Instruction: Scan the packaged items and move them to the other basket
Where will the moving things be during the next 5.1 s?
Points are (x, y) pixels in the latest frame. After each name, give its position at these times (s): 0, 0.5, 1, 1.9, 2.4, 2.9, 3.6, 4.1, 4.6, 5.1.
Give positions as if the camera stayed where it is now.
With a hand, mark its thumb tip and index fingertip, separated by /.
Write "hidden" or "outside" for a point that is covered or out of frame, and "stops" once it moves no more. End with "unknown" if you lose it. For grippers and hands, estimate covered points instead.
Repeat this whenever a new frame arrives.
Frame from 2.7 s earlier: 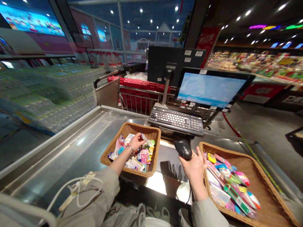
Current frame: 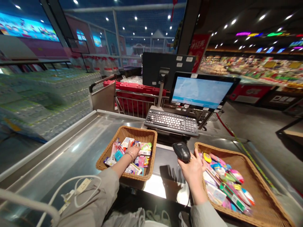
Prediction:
black barcode scanner: (182, 152) (179, 150) (177, 150) (175, 152) (177, 152) (179, 153) (192, 157) (211, 165) (231, 177) (252, 192)
white and purple candy stick pack: (144, 153) (146, 143) (147, 138) (163, 136) (167, 136) (169, 136) (182, 138) (200, 144) (216, 152) (223, 165)
left hand: (140, 154)/(140, 152) (140, 145)/(142, 142) (142, 140)/(145, 137) (157, 138)/(158, 135) (161, 139)/(162, 135) (163, 138)/(164, 135) (175, 140)/(176, 136) (191, 144)/(193, 141) (205, 150)/(209, 148) (213, 159)/(217, 159)
right hand: (180, 157)/(183, 152) (178, 157)/(181, 152) (176, 157)/(178, 151) (175, 158)/(176, 153) (177, 159)/(177, 155) (179, 159)/(179, 154) (191, 163)/(192, 158) (210, 170)/(212, 166) (229, 182)/(234, 178) (247, 195)/(251, 194)

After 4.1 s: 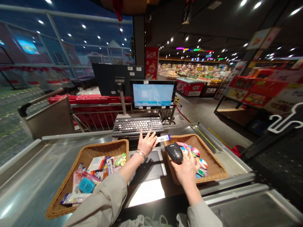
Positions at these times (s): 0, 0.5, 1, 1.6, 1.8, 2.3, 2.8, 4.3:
black barcode scanner: (174, 153) (188, 155) (202, 160) (208, 163) (201, 159) (179, 149) (159, 148) (147, 155)
white and purple candy stick pack: (163, 138) (176, 141) (184, 149) (189, 151) (184, 149) hidden hidden hidden
left hand: (157, 141)/(159, 137) (169, 142)/(171, 139) (177, 147)/(179, 145) (182, 152)/(186, 146) (179, 149)/(181, 143) (157, 147)/(158, 140) (134, 151)/(135, 144) (117, 162)/(118, 161)
right hand: (174, 157)/(175, 153) (187, 160)/(190, 156) (199, 164)/(202, 162) (204, 167)/(207, 167) (198, 162)/(201, 163) (176, 152)/(180, 153) (157, 153)/(160, 149) (146, 159)/(148, 157)

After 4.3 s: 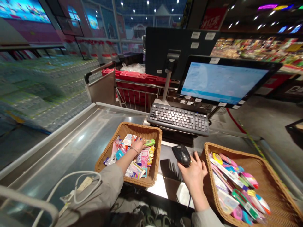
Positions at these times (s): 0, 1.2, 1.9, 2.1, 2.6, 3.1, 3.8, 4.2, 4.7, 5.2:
black barcode scanner: (181, 155) (185, 154) (182, 154) (182, 154) (184, 156) (186, 157) (188, 159) (194, 162) (213, 170) (237, 183)
green candy pack: (149, 143) (150, 142) (151, 139) (153, 138) (163, 137) (167, 138) (169, 139) (173, 139) (186, 143) (205, 151)
left hand: (146, 145)/(147, 144) (148, 143)/(147, 142) (145, 140)/(146, 138) (147, 140)/(148, 138) (155, 139)/(157, 138) (160, 139)/(161, 138) (162, 140)/(163, 139) (165, 141)/(167, 139) (178, 143)/(180, 141) (199, 150)/(201, 148)
right hand: (180, 160)/(182, 158) (184, 160)/(186, 156) (182, 161)/(182, 156) (182, 161)/(182, 156) (185, 164)/(185, 156) (187, 166)/(187, 159) (188, 169)/(188, 159) (194, 170)/(195, 162) (211, 178)/(212, 171) (235, 190)/(239, 183)

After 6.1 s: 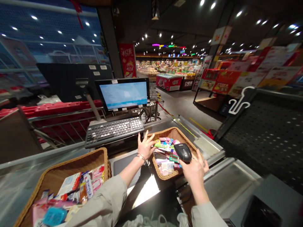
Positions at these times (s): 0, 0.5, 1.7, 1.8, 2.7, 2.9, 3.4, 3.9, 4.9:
black barcode scanner: (183, 153) (192, 155) (153, 145) (148, 145) (131, 153) (131, 154) (134, 154) stops
green candy pack: (162, 146) (171, 146) (176, 148) stops
pink snack packet: (94, 193) (94, 193) (94, 193) (94, 193) (94, 193) (94, 193) (96, 194) (95, 187) (94, 182)
left hand: (155, 146)/(157, 143) (163, 146)/(165, 144) (129, 152)/(125, 143) (123, 154)/(119, 146) (95, 177)/(94, 171) (95, 184)/(94, 180) (103, 187)/(100, 183) (95, 173)/(94, 177) (93, 196)/(94, 180)
right hand: (180, 157)/(183, 155) (189, 159)/(191, 159) (151, 150)/(154, 149) (147, 150)/(150, 148) (129, 158)/(134, 153) (129, 159)/(134, 154) (132, 160)/(136, 155) stops

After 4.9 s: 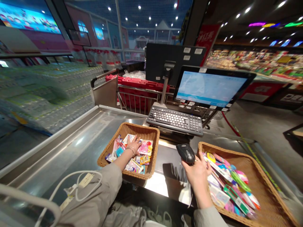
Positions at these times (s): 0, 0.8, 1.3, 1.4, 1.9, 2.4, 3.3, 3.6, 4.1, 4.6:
black barcode scanner: (186, 154) (182, 151) (182, 153) (182, 153) (183, 154) (185, 155) (214, 167) (229, 175) (256, 190) (277, 207)
pink snack packet: (143, 148) (150, 140) (164, 140) (166, 141) (169, 141) (170, 141) (194, 147) (204, 150) (219, 157) (225, 165)
left hand: (139, 156)/(142, 146) (147, 144)/(150, 133) (159, 145)/(163, 134) (161, 145)/(165, 134) (164, 145)/(169, 134) (166, 143)/(170, 134) (189, 148)/(196, 139) (199, 151)/(207, 143) (211, 156)/(223, 150) (217, 162)/(231, 159)
right hand: (184, 159)/(187, 156) (181, 158)/(183, 153) (182, 159)/(183, 154) (182, 160)/(183, 154) (183, 162)/(184, 155) (184, 162)/(185, 157) (212, 172)/(213, 170) (226, 179)/(228, 178) (251, 193)/(252, 194) (269, 208)/(265, 209)

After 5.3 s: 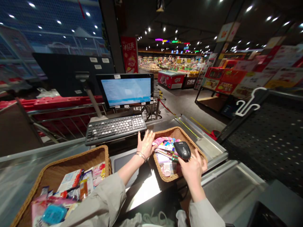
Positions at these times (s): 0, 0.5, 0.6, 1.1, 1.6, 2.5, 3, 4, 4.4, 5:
black barcode scanner: (182, 150) (162, 147) (158, 147) (141, 150) (133, 154) (134, 157) (135, 156) (125, 162) (123, 165) (123, 165)
yellow lollipop: hidden hidden hidden hidden hidden (94, 175) (92, 174) (108, 154) stops
left hand: (156, 145)/(157, 134) (134, 152)/(133, 140) (130, 154)/(128, 142) (102, 166)/(100, 154) (98, 179)/(96, 170) (95, 183)/(99, 176) (86, 174)/(91, 174) (93, 166)/(97, 165) (96, 164)/(100, 164) (97, 163)/(100, 163)
right hand: (180, 155)/(183, 155) (158, 151)/(162, 152) (155, 151)/(159, 152) (139, 156)/(143, 153) (131, 161)/(136, 157) (134, 162)/(137, 159) (133, 162)/(137, 158) (128, 168)/(127, 163) (127, 171)/(124, 167) (126, 172)/(124, 167)

